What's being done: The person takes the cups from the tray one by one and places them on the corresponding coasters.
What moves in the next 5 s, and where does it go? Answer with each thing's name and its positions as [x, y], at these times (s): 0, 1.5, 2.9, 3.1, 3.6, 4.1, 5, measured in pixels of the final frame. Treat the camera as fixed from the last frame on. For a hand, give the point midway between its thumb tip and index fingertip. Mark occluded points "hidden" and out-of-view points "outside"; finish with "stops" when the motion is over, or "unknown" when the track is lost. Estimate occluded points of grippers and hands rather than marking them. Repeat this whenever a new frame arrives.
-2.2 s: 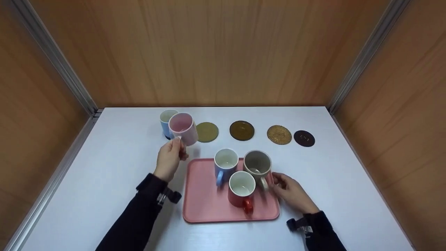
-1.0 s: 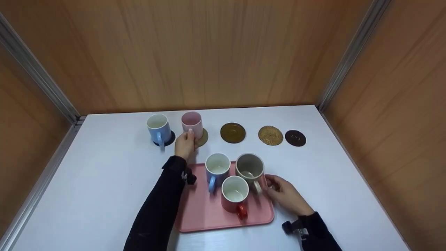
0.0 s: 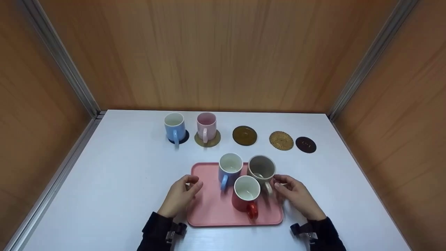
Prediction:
grey-beige mug: [261, 172] [261, 172] [261, 172] [261, 172] [262, 172] [263, 173] [257, 137]
left hand: [197, 181] [188, 183] stops
right hand: [271, 181] [265, 189] [262, 192] [262, 192] [266, 190] [272, 188] [266, 150]

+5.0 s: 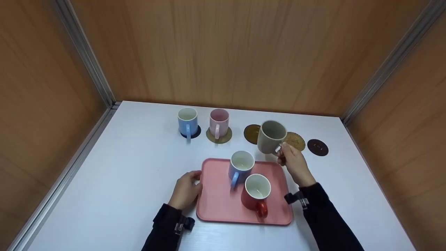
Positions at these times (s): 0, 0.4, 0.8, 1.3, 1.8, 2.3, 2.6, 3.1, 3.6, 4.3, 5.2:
grey-beige mug: [271, 137] [263, 124] [256, 122] stops
red mug: [256, 192] [256, 192] [256, 192] [256, 192] [256, 192] [256, 192] [256, 192] [256, 190] [258, 186] [277, 163] [295, 136]
right hand: [278, 150] [266, 133] [259, 129] [258, 131] [260, 134] [271, 180] [260, 204] [260, 209] [266, 198] [286, 178] [297, 143]

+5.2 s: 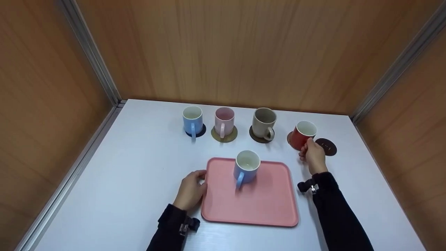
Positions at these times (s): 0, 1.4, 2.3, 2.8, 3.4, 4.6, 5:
light blue mug: [246, 167] [246, 167] [246, 167] [240, 171] [245, 172] [251, 174] [284, 153]
right hand: [305, 143] [260, 181] [234, 183] [231, 186] [241, 187] [261, 185] [289, 169]

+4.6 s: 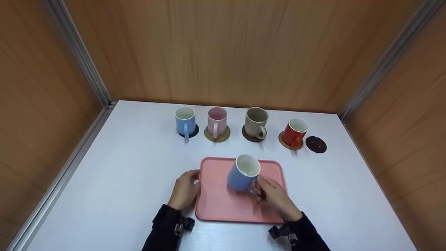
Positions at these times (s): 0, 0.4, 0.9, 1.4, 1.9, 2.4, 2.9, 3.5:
light blue mug: [244, 172] [276, 151] [281, 142] [287, 134] [297, 137] [326, 144] [323, 134] [322, 135]
right hand: [255, 182] [281, 167] [284, 155] [290, 146] [305, 149] [333, 151] [326, 142] [324, 143]

